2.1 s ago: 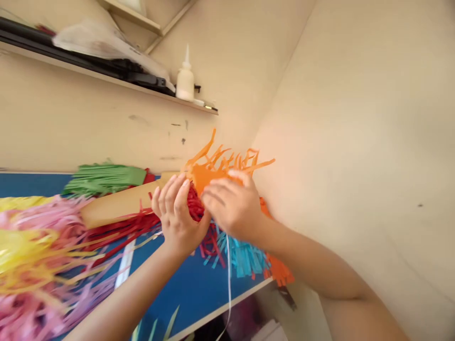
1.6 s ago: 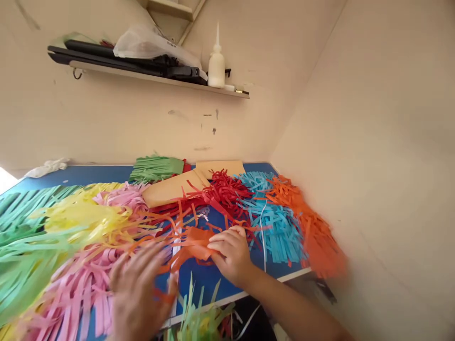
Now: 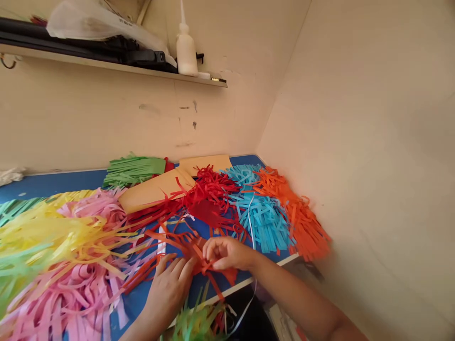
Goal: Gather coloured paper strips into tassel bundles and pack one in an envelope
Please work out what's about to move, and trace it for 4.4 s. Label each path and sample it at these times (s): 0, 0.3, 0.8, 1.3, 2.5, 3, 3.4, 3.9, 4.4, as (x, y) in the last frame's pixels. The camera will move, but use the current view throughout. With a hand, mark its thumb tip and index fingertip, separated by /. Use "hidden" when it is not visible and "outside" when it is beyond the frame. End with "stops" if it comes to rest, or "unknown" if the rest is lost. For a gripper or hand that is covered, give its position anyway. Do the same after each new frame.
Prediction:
orange fringed tissue paper sheet: (199, 258) (204, 259) (206, 261) (201, 267) (197, 260) (200, 258) (195, 254) stops
left hand: (187, 267)/(196, 261) (190, 271)/(195, 269) (192, 275)/(198, 267) (190, 288)/(196, 274) (184, 255)/(177, 263) (187, 272)/(190, 269) (182, 266)/(182, 263) (185, 254)/(175, 268) (184, 258)/(190, 260)
right hand: (212, 273)/(212, 261) (255, 218)/(251, 220) (213, 275)/(219, 270) (248, 232)/(251, 224) (211, 248)/(215, 251) (216, 266)/(209, 251) (210, 251)/(213, 253) (212, 245)/(217, 249) (208, 255)/(211, 253)

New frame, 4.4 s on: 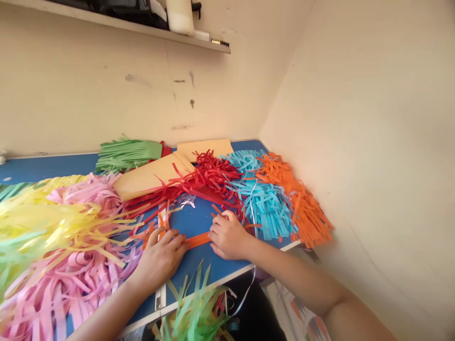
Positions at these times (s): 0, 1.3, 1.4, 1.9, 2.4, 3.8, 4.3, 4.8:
orange fringed tissue paper sheet: (198, 241) (199, 243) (200, 244) (199, 243) (195, 242) (198, 245) (179, 301) (182, 323)
left hand: (184, 245)/(190, 246) (181, 249)/(178, 254) (181, 247)/(178, 254) (187, 251)/(194, 249) (186, 246)/(192, 246) (184, 253)/(197, 249) unknown
right hand: (209, 242)/(212, 240) (217, 238)/(223, 237) (216, 237)/(223, 236) (209, 243)/(211, 242) (199, 240)/(204, 243) (199, 247)/(204, 247) (174, 311)/(188, 307) (170, 298)/(178, 291)

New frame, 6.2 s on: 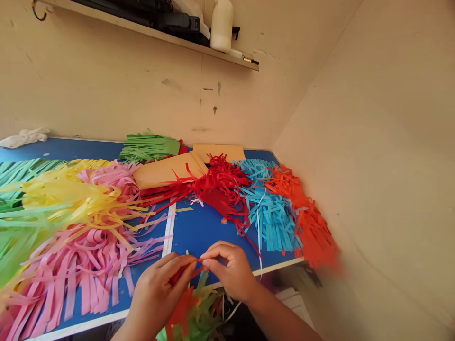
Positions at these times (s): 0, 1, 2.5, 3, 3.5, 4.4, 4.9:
orange fringed tissue paper sheet: (183, 296) (185, 292) (209, 282) (208, 286) (207, 290) (198, 305) (197, 307)
thin white ribbon: (259, 232) (259, 232) (259, 232) (257, 226) (256, 234) (215, 261) (216, 260)
left hand: (194, 262)/(198, 263) (201, 270)/(200, 265) (219, 265)/(219, 275) unknown
right hand: (203, 261)/(199, 261) (204, 266)/(202, 268) (221, 264)/(218, 260) (265, 190)/(267, 195) (252, 209)/(247, 216) (223, 259)/(220, 264) (226, 265)/(223, 273)

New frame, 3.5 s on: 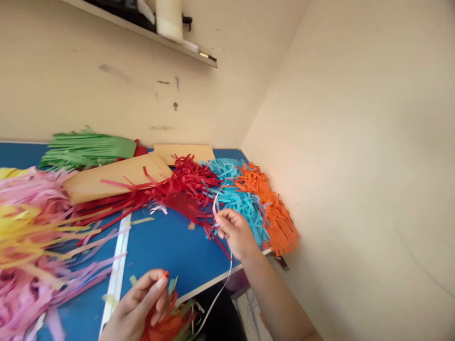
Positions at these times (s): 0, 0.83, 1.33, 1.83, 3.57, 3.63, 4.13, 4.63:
orange fringed tissue paper sheet: (164, 314) outside outside outside hidden hidden hidden (148, 327)
thin white ribbon: (224, 237) (170, 279) (173, 277) (171, 294) (258, 238) stops
light blue fringed tissue paper sheet: hidden hidden hidden hidden (233, 205) (233, 202) (237, 193) (213, 188)
left hand: (170, 279)/(170, 292) (155, 294)/(150, 286) (153, 291)/(149, 285) (150, 295)/(145, 286) unknown
right hand: (217, 212)/(214, 220) (181, 275)/(179, 281) (185, 280)/(183, 290) (177, 295)/(176, 306) (229, 190)/(229, 191) (230, 189)/(230, 191) (239, 180)/(238, 181) (207, 177)/(204, 181)

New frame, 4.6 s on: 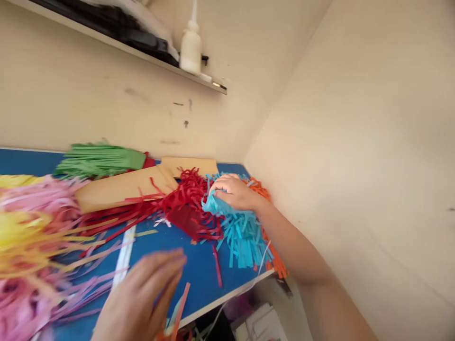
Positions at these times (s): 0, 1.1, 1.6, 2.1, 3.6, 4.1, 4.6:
light blue fringed tissue paper sheet: (219, 204) (175, 243) (161, 269) (148, 294) (164, 282) (163, 279) (163, 274)
right hand: (214, 193)/(211, 197) (154, 280)/(149, 257) unknown

